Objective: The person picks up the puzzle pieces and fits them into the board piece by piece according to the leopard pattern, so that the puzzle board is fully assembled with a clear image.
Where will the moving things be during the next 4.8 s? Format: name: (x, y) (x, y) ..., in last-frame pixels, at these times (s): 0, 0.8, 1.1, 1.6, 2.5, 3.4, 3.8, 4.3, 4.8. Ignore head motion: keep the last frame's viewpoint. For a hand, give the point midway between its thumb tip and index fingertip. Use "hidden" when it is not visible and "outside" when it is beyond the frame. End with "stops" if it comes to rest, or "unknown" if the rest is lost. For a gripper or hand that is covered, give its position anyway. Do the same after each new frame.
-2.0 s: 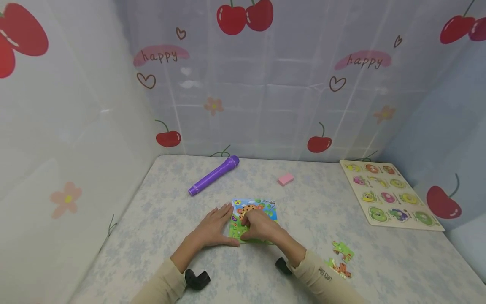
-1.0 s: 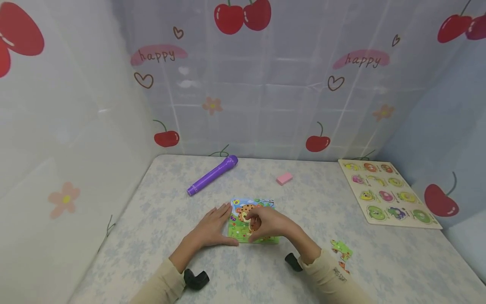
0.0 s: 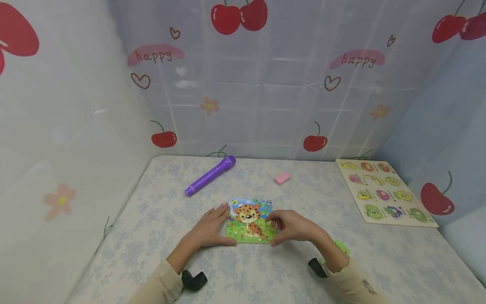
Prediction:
orange and green leopard-body puzzle piece: (336, 266) (336, 266) (336, 266) (336, 266) (334, 266) (334, 267) (326, 259) (313, 249) (293, 236)
right hand: (270, 233) (313, 235) (327, 240) (335, 262) (338, 271) (338, 271) (331, 264) (317, 253) (298, 239)

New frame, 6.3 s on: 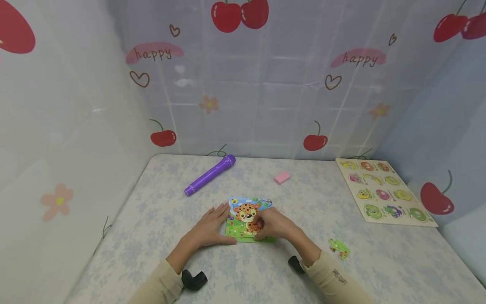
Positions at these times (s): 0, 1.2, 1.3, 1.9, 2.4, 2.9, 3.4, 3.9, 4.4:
right hand: (255, 232) (256, 232) (257, 232) (273, 237) (307, 244) (335, 244) (347, 252) (347, 254) (344, 250)

